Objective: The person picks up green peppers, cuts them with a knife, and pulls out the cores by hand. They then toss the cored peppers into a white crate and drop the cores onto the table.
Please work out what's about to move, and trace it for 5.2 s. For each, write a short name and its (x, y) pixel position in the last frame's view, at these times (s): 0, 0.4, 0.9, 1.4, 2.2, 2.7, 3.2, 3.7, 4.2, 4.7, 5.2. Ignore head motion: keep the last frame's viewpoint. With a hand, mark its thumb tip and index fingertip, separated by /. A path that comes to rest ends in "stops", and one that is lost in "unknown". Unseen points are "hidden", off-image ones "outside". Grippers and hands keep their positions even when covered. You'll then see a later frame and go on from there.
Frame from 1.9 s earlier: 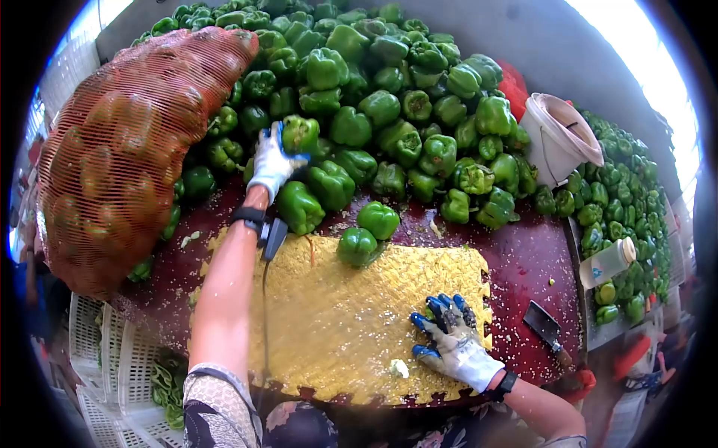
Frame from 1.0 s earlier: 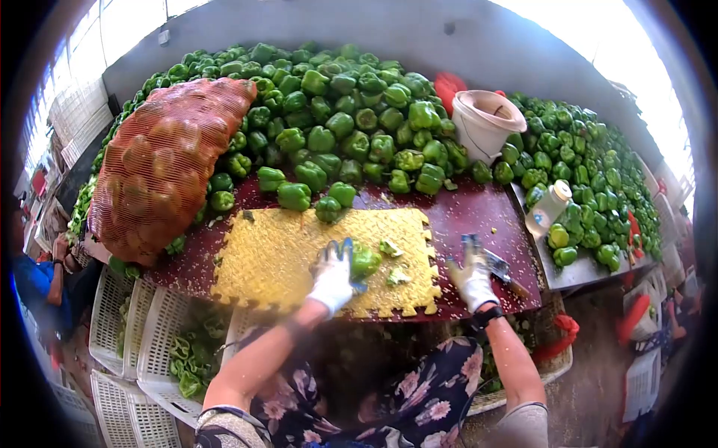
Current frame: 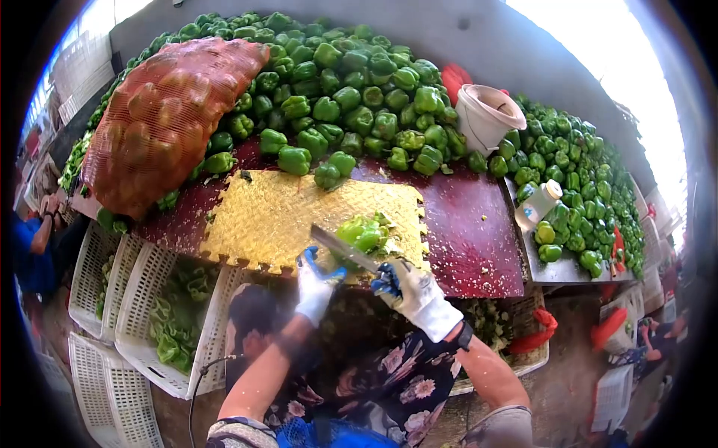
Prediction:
cleaver with wooden handle: (350, 252) (370, 237) (395, 225) (401, 210) (368, 219) (373, 244) (403, 223) (397, 231) stops
large pale green pepper: (359, 236) (359, 236) (362, 241) (364, 240) (357, 241) (356, 246) (349, 257) (362, 242) (354, 244) (349, 217) (345, 237)
left hand: (339, 269)/(313, 242) (336, 250)/(320, 239) (358, 235)/(342, 222) (357, 234)/(343, 227) (356, 235)/(343, 227) (359, 232)/(345, 227) (340, 252)/(332, 236) (363, 238)/(361, 217) (341, 230)/(345, 222) (348, 227)/(342, 206) (340, 236)/(341, 223)
right hand: (383, 286)/(391, 266) (388, 261)/(396, 250) (405, 240)/(399, 245) (410, 232)/(423, 226) (386, 244)/(392, 228) (380, 254)/(385, 253) (414, 248)/(425, 230) (366, 242)/(377, 221) (369, 251)/(364, 224) (357, 220)/(367, 196) (364, 220)/(356, 224)

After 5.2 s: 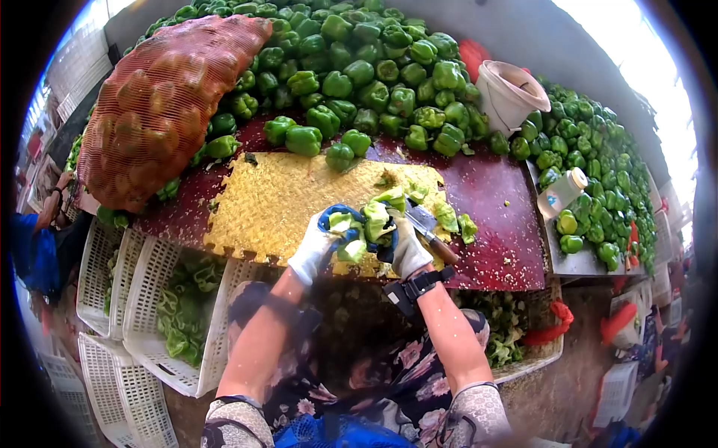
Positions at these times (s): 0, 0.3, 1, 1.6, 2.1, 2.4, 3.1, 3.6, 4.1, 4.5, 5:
cleaver with wooden handle: (424, 227) (424, 227) (424, 227) (424, 227) (424, 227) (424, 227) (424, 227) (419, 220) (430, 179) (434, 188) (521, 241)
large pale green pepper: (361, 227) (348, 216) (342, 231) (343, 233) (172, 226) (352, 187) (335, 218) (193, 212) hidden hidden hidden
left hand: (356, 226)/(357, 212) (340, 218)/(334, 201) (343, 232)/(341, 208) (345, 228)/(344, 208) (162, 223)/(180, 207) (286, 206)/(291, 204) (338, 226)/(327, 201) (187, 218)/(201, 198) (368, 237)/(347, 209) (424, 234)/(396, 193) (462, 233)/(454, 206)
right hand: (381, 206)/(372, 210) (365, 191)/(372, 194) (368, 202)/(372, 185) (376, 226)/(373, 205) (377, 194)/(368, 169) (374, 196)/(364, 179) (352, 226)/(370, 208) (421, 243)/(435, 216) (436, 202)/(442, 188) (462, 203)/(453, 186) (530, 263)/(531, 247)

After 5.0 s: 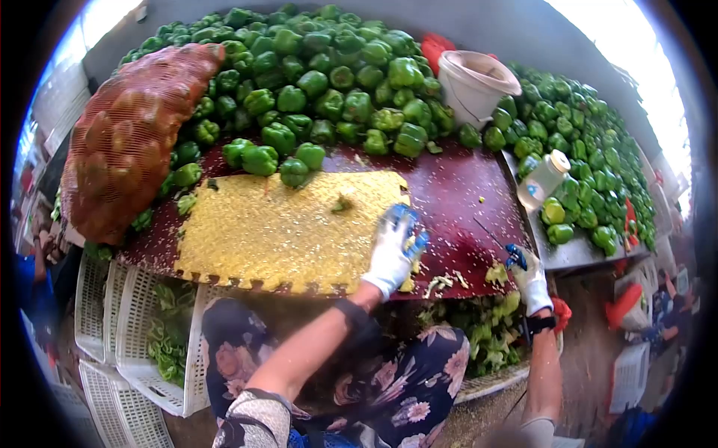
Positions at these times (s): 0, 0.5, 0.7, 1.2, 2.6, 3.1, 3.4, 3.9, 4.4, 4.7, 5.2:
cleaver with wooden handle: (497, 240) (461, 217) stops
small dark green pepper: (294, 172) (294, 172) (296, 169) (353, 244) (285, 235) (299, 243) (302, 242) (291, 229) (274, 236) (295, 249) (121, 267)
left hand: (424, 239)/(411, 210) (340, 177)/(312, 155) (310, 175)/(288, 154) (356, 262)/(348, 195) (269, 220)/(286, 219) (276, 225)/(308, 230) (283, 222)/(301, 230) (279, 219)/(273, 211) (261, 213)/(274, 223) (274, 221)/(297, 229) (250, 238)/(262, 232)
right hand: (511, 262)/(511, 245) (474, 242)/(478, 226) (474, 241)/(478, 225) (349, 252)/(351, 223) (313, 228)/(315, 195) (299, 253)/(303, 215) (297, 253)/(312, 222) (285, 233)/(303, 219) (327, 223)/(336, 211) (293, 253)/(297, 223) (181, 213)/(205, 171)

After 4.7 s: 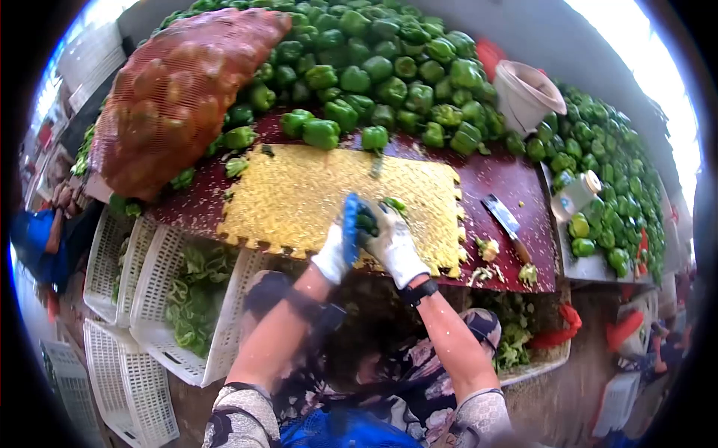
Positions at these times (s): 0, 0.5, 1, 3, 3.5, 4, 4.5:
small dark green pepper: (365, 224) (173, 223) hidden hidden hidden hidden hidden
small green pepper: (375, 138) (375, 138) (359, 139) (363, 219) (357, 211) (357, 214) (323, 199)
left hand: (348, 194)/(368, 205) (312, 208)/(324, 204) (329, 194)/(323, 183) (360, 218)/(362, 194) (364, 212)/(351, 201) (357, 210)/(346, 201) (312, 193)/(315, 187)
right hand: (361, 227)/(368, 200) (259, 172)/(284, 134) (354, 155)/(359, 123) (390, 193)/(381, 198) (372, 210)/(380, 206) (375, 217)/(377, 205) (390, 161)/(391, 142)

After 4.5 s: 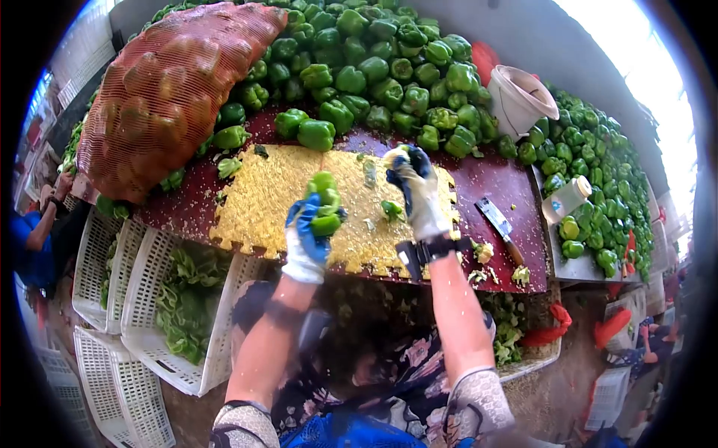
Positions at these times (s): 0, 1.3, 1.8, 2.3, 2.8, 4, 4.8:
cleaver with wooden handle: (498, 224) (498, 224) (497, 217) (522, 265) (428, 202) (421, 214) (376, 206)
blocky green pepper: (316, 134) (316, 134) (335, 140) (407, 213) stops
round green pepper: (292, 123) (292, 123) (292, 123) (292, 123) (292, 123) (295, 124) (356, 218)
left hand: (312, 198)/(315, 192) (303, 142)/(277, 121) (340, 144)/(322, 115) (408, 228)/(391, 181) (332, 188)/(324, 184) (299, 125)/(284, 110) (344, 206)/(332, 202)
right hand: (393, 166)/(393, 147) (440, 253)/(447, 221) (498, 233)/(509, 221) (530, 289)/(538, 278) (457, 252)/(459, 241) (437, 226)/(435, 237) (401, 252)/(418, 231)

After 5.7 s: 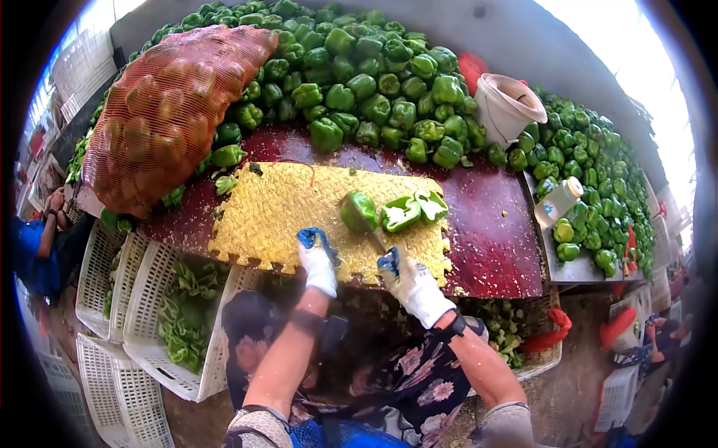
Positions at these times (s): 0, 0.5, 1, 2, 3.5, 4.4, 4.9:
cleaver with wooden handle: (368, 227) (382, 203) (370, 213) (376, 212) (355, 195) (467, 228) (471, 235)
long green pepper: (325, 134) (325, 134) (325, 134) (325, 134) (325, 134) (303, 222) (351, 226)
left hand: (314, 229)/(315, 227) (353, 210)/(347, 204) (341, 203)/(337, 204) (444, 212)/(453, 169) (283, 195)/(270, 187) (294, 225)/(286, 205) (349, 236)/(337, 204)
right hand: (382, 268)/(392, 253) (388, 240)/(398, 236) (380, 231)/(383, 234) (389, 254)/(385, 252) (372, 233)/(380, 215) (465, 239)/(480, 235) (364, 242)/(369, 211)

